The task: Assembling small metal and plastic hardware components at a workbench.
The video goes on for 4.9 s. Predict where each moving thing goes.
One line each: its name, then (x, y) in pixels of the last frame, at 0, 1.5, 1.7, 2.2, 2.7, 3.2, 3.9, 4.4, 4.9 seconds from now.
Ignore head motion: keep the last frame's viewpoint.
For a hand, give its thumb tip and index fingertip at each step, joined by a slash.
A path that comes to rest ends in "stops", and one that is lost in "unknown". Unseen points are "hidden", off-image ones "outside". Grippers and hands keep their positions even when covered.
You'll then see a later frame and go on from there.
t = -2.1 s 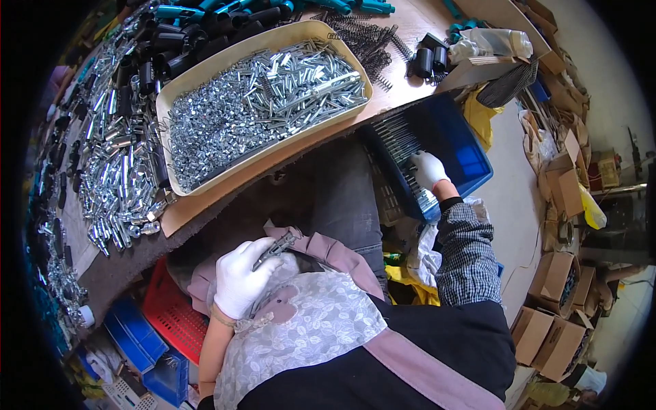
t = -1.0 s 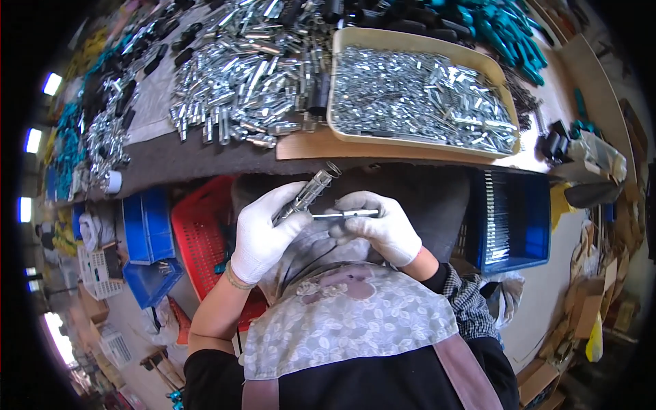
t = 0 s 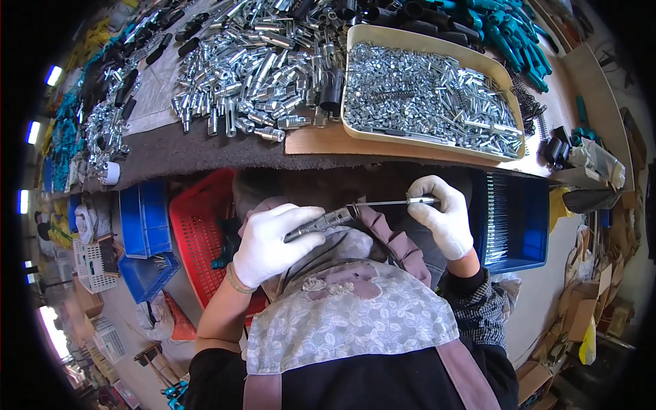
slotted metal tube: (323, 222) (351, 220) (349, 219) (347, 213) (348, 216) (354, 202) (338, 203) (328, 228) (319, 241)
teal plastic sleeve: hidden hidden hidden hidden hidden hidden (451, 118) (386, 212) (360, 231)
left hand: (318, 237)/(317, 212) (349, 234)/(348, 210) (346, 232)/(346, 211) (342, 226)/(344, 207) (340, 230)/(342, 211) (348, 216)/(348, 198) (336, 221)/(332, 195) (337, 241)/(333, 214) (338, 256)/(340, 224)
right hand: (413, 206)/(412, 199) (384, 208)/(380, 204) (383, 207)/(379, 205) (384, 213)/(371, 202) (483, 102)/(473, 103) (437, 3)/outside (466, 97)/(466, 63) (405, 217)/(407, 198) (366, 247)/(366, 216)

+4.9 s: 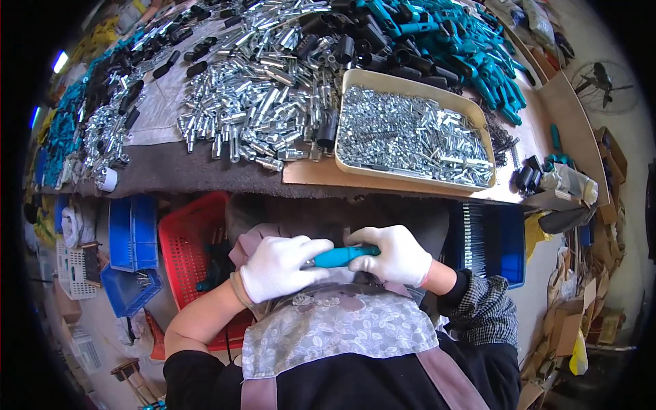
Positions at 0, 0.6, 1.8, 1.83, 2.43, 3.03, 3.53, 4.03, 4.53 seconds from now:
teal plastic sleeve: (346, 255) (344, 263) (338, 246) (339, 245) (334, 248) (330, 247) (330, 247) (335, 255) (327, 243)
small metal pin: hidden hidden (420, 149) (417, 153) (355, 237) (348, 237) (344, 241) hidden hidden
left hand: (327, 277)/(329, 248) (350, 279)/(358, 247) (333, 262)/(335, 236) (331, 261)/(332, 236) (329, 262)/(334, 234) (333, 261)/(336, 231) (332, 263)/(333, 233) (337, 270)/(339, 241) (323, 253)/(332, 223)
right hand: (352, 270)/(351, 243) (356, 259)/(351, 240) (419, 158)/(421, 155) (415, 165)/(415, 160) (365, 238)/(364, 234) (358, 237)/(357, 233) (352, 241)/(352, 237) (351, 246)/(355, 234) (329, 234)/(342, 223)

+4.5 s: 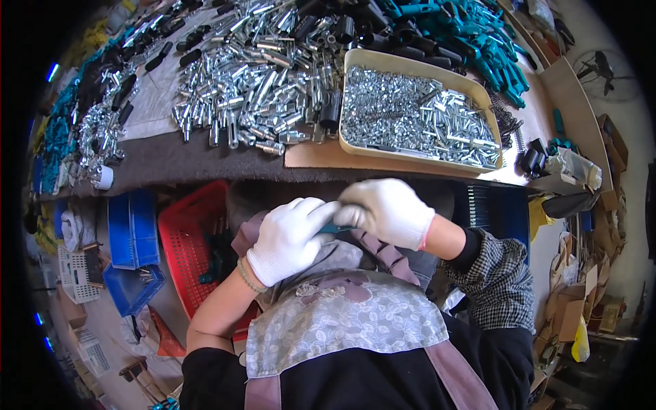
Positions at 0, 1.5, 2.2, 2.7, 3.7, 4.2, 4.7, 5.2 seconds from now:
slotted metal tube: hidden hidden hidden hidden (331, 250) (358, 257) (363, 256) (354, 258)
teal plastic sleeve: (332, 228) (334, 229) (360, 219) (350, 214) (353, 193) (384, 204) (391, 202) (378, 201)
left hand: (329, 238)/(338, 206) (344, 244)/(340, 191) (343, 244)/(349, 208) (343, 238)/(339, 204) (345, 218)/(342, 186) (376, 218)/(377, 203) (381, 214)/(386, 202) (366, 211)/(375, 195)
right hand: (335, 218)/(347, 206) (357, 229)/(341, 213) (401, 135)/(409, 131) (416, 124)/(416, 121) (352, 215)/(367, 212) (383, 218)/(372, 187) (384, 213)/(378, 190) (508, 127)/(512, 126)

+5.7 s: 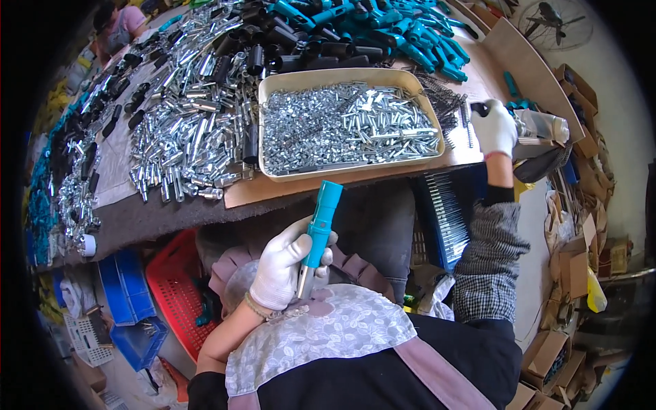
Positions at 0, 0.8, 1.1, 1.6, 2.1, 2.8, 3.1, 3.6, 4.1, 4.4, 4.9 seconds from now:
slotted metal tube: (305, 282) (279, 291) (281, 297) hidden hidden hidden hidden hidden hidden hidden hidden
teal plastic sleeve: (321, 223) (297, 235) (310, 252) (281, 257) (259, 239) (256, 233) (260, 230) (245, 248) (241, 280) (241, 302) hidden
black plastic sleeve: (480, 110) (349, 206) (340, 212) (299, 243) (274, 222) (278, 218) (282, 213) (267, 228) (264, 263) (276, 284) (279, 257)
coil spring: hidden hidden hidden hidden hidden (307, 196) (310, 190) (298, 203) (290, 255) hidden hidden
teal pistol-grip handle: hidden hidden hidden hidden hidden hidden hidden (388, 126) (335, 237) (324, 249) (336, 254)
left hand: (303, 238)/(321, 220) (287, 251)/(295, 230) (300, 265)/(305, 241) (307, 263)/(298, 230) (279, 241)/(278, 214) (291, 244)/(274, 197) (293, 237)/(279, 195) (276, 255)/(260, 209) (266, 287)/(256, 247) (271, 296)/(287, 276) (270, 277)/(269, 237)
right hand: (475, 114)/(483, 109) (362, 183)/(334, 195) (343, 205)/(338, 183) (314, 137)/(313, 133) (330, 157)/(321, 151) (293, 164)/(291, 160) (378, 47)/(386, 37) (404, 120)/(377, 91) (327, 249)/(310, 233) (324, 276)/(292, 281) (313, 229)/(298, 231)

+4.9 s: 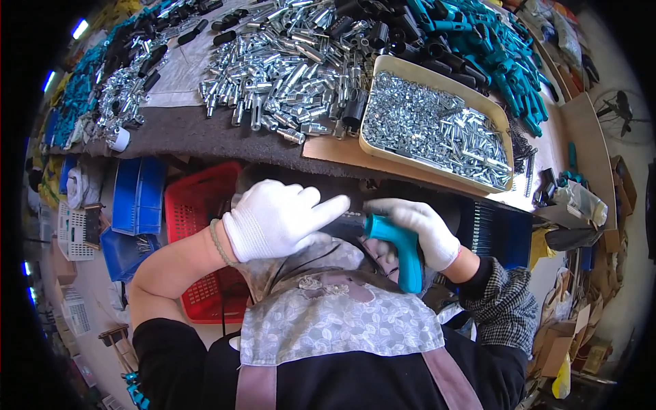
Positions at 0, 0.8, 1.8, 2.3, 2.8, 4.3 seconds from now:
slotted metal tube: hidden hidden hidden (312, 191) (322, 192) (337, 224)
teal plastic sleeve: hidden hidden (298, 245) (334, 216) (337, 214) (359, 230)
black plastic sleeve: (343, 224) (292, 204) (318, 243) hidden hidden hidden
teal pistol-grip handle: (400, 242) (341, 178) (373, 235) (367, 257) (372, 260) (413, 235)
metal nozzle fitting: hidden hidden hidden hidden (265, 133) (314, 216)
left hand: (324, 241)/(343, 201) (296, 231)/(296, 212) (298, 245)/(300, 234) (268, 132)/(273, 122) (255, 132)/(264, 123) (302, 220)/(312, 206)
right hand: (393, 210)/(368, 208) (380, 214)/(366, 189) (373, 183)/(366, 187) (329, 230)/(323, 217) (329, 224)/(325, 188) (338, 237)/(339, 219)

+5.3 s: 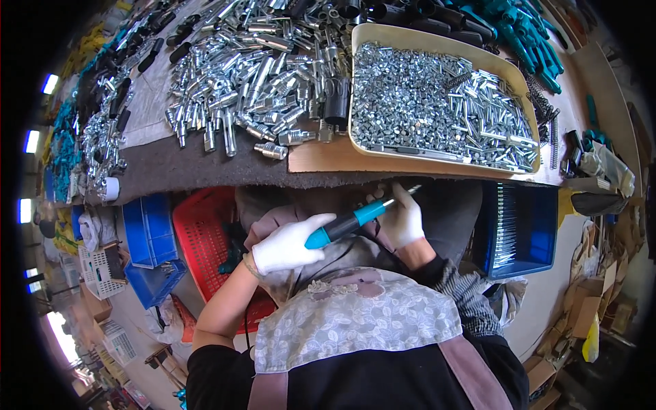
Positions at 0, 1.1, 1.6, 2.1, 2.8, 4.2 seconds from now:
teal pistol-grip handle: (317, 240) (357, 215) (319, 210) (272, 204) (215, 248) hidden
left hand: (321, 257)/(333, 216) (361, 227)/(354, 207) (354, 219)/(349, 211) (268, 226)/(260, 204) (205, 261)/(211, 257) (242, 132)/(229, 124)
right hand: (395, 185)/(391, 181) (353, 189)/(352, 178) (344, 195)/(345, 184) (394, 177)/(389, 172) (371, 197)/(364, 198) (283, 71)/(271, 78)

